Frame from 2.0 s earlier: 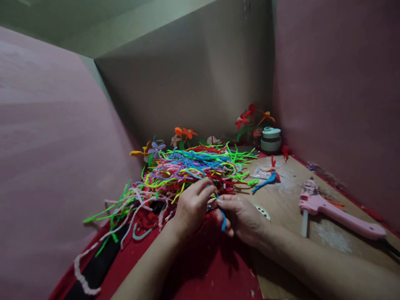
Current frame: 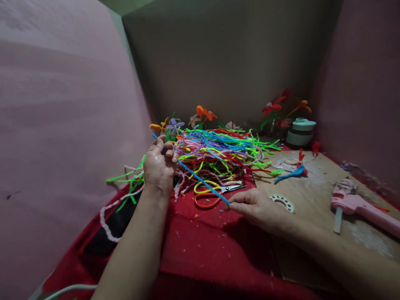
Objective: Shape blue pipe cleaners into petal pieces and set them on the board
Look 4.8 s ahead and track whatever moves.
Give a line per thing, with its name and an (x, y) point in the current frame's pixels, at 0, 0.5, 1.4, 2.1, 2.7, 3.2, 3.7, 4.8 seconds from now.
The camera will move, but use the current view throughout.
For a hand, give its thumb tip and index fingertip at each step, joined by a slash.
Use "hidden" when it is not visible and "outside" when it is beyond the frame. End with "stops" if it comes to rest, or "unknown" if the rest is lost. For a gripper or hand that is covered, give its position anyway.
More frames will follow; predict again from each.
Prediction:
blue pipe cleaner: (191, 172) (199, 155) (222, 154) (240, 171) (241, 168) (237, 165) (235, 167) (234, 163)
left hand: (161, 138)/(163, 138) (175, 134)/(185, 134) (194, 143)/(195, 142) (234, 162)/(235, 167) (245, 171)/(244, 169) (247, 174)/(242, 177) (239, 166)/(235, 166) (245, 172)/(237, 178)
right hand: (228, 207)/(228, 217) (234, 190)/(230, 196) (280, 149)/(255, 155) (249, 165)/(248, 171) (241, 181)/(241, 190) (239, 185)/(239, 192) (242, 180)/(243, 180) (241, 183)/(242, 184)

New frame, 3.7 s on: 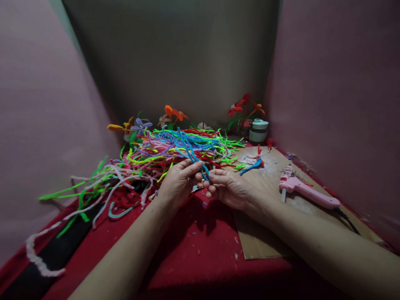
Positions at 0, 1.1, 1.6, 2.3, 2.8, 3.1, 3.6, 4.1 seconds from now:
left hand: (204, 165)/(201, 165) (210, 169)/(203, 176) (209, 169)/(202, 177) (208, 169)/(200, 178) (205, 169)/(200, 170) (208, 173)/(202, 177) (210, 174)/(198, 181) (210, 172)/(202, 183)
right hand: (208, 178)/(209, 177) (208, 180)/(208, 182) (209, 179)/(208, 182) (208, 180)/(207, 183) (205, 186)/(211, 190) (206, 183)/(207, 188) (209, 183)/(210, 192) (211, 180)/(212, 187)

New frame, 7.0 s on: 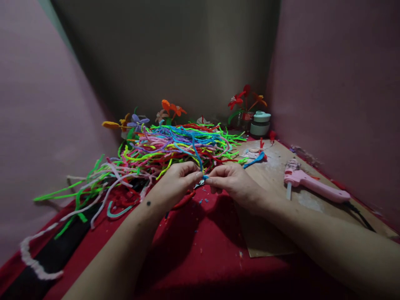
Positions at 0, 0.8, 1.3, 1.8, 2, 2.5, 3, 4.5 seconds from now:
blue pipe cleaner: (204, 174) (209, 187) (205, 180) (203, 185) (207, 186) (212, 193) (207, 192) (224, 163)
left hand: (204, 175)/(199, 181) (209, 177)/(201, 185) (205, 173)/(202, 180) (206, 174)/(203, 182) (205, 174)/(202, 180) (211, 172)/(207, 180) (210, 171)/(205, 181) (224, 180)/(221, 181)
right hand: (207, 182)/(210, 189) (209, 174)/(208, 176) (205, 184)/(205, 187) (205, 182)/(205, 188) (205, 183)/(205, 185) (206, 182)/(205, 190) (203, 187)/(205, 195) (218, 161)/(224, 157)

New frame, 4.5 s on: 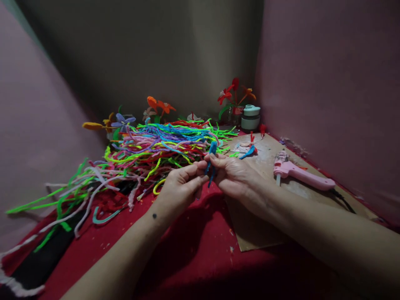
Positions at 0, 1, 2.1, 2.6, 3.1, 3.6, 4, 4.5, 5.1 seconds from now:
blue pipe cleaner: (212, 160) (209, 160) (196, 182) (195, 180) (193, 181) (194, 182) (192, 183) (199, 183) (207, 170)
left hand: (211, 178)/(210, 179) (202, 173)/(200, 181) (194, 170)/(190, 170) (192, 168)/(190, 173) (195, 172)/(187, 180) (196, 179)/(191, 183) (193, 182)/(189, 185) (202, 180)/(196, 169) (203, 184)/(211, 185)
right hand: (206, 159)/(211, 154) (209, 154)/(207, 155) (191, 185)/(187, 193) (194, 188)/(195, 200) (196, 182)/(196, 187) (196, 181)/(197, 185) (192, 180)/(196, 184) (194, 175)/(198, 180) (206, 162)/(209, 166)

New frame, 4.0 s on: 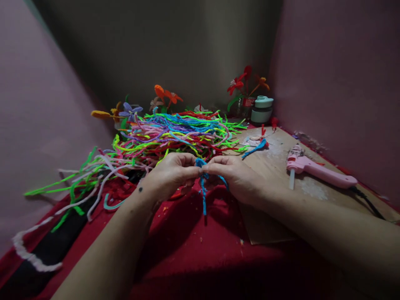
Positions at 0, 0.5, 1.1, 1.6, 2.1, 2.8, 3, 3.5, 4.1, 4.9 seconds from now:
blue pipe cleaner: (202, 173) (209, 174) (218, 161) (215, 163) (215, 164) (217, 158) (217, 158) (212, 160) stops
left hand: (203, 173)/(199, 175) (213, 171)/(206, 159) (214, 174)/(222, 176) (208, 164)/(214, 148) (206, 172)/(210, 169) (214, 178)/(219, 174) (211, 175)/(218, 175) (211, 167)/(208, 159) (215, 170)/(209, 170) (216, 177)/(216, 175)
right hand: (203, 171)/(207, 174) (204, 166)/(208, 171) (217, 153)/(220, 157) (213, 154)/(215, 159) (212, 159)/(217, 164) (212, 164)/(217, 166) (211, 164)/(216, 166) (210, 160)/(215, 164) (209, 164)/(214, 166) (211, 158)/(213, 157)

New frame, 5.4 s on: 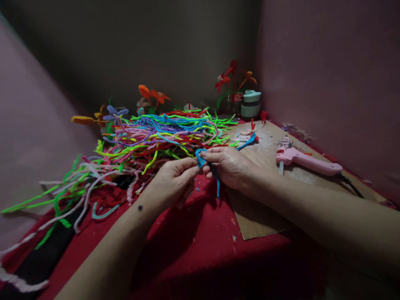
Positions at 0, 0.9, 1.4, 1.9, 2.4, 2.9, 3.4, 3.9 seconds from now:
blue pipe cleaner: (201, 160) (199, 163) (201, 161) (187, 148) (189, 149) (190, 150) (190, 152) (194, 152)
left hand: (203, 168)/(199, 180) (200, 174)/(203, 170) (201, 170)/(201, 170) (187, 159)/(183, 158) (191, 162)/(188, 161) (195, 165)/(194, 162) (195, 166)/(192, 163) (198, 166)/(195, 163)
right hand: (199, 155)/(203, 157) (198, 155)/(201, 161) (195, 153)/(203, 159) (189, 173)/(199, 181) (195, 155)/(198, 155) (196, 156)/(198, 162) (197, 160)/(203, 169) (193, 163)/(196, 167)

